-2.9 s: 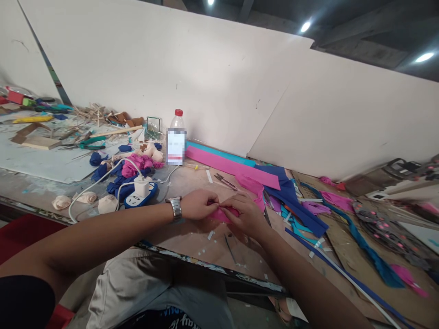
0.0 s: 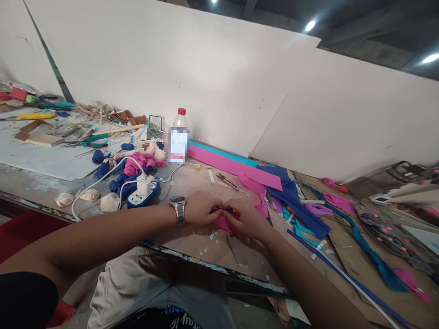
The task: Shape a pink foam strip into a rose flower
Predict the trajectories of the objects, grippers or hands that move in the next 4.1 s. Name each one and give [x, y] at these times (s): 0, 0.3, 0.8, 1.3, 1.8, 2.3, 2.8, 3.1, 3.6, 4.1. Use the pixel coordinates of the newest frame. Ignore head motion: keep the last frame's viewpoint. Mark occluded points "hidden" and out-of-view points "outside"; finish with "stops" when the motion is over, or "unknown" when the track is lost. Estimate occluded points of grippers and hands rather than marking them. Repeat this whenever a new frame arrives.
pink foam strip: [224, 223] [224, 223] [224, 223] [223, 219] [224, 220] [225, 216] [224, 214] stops

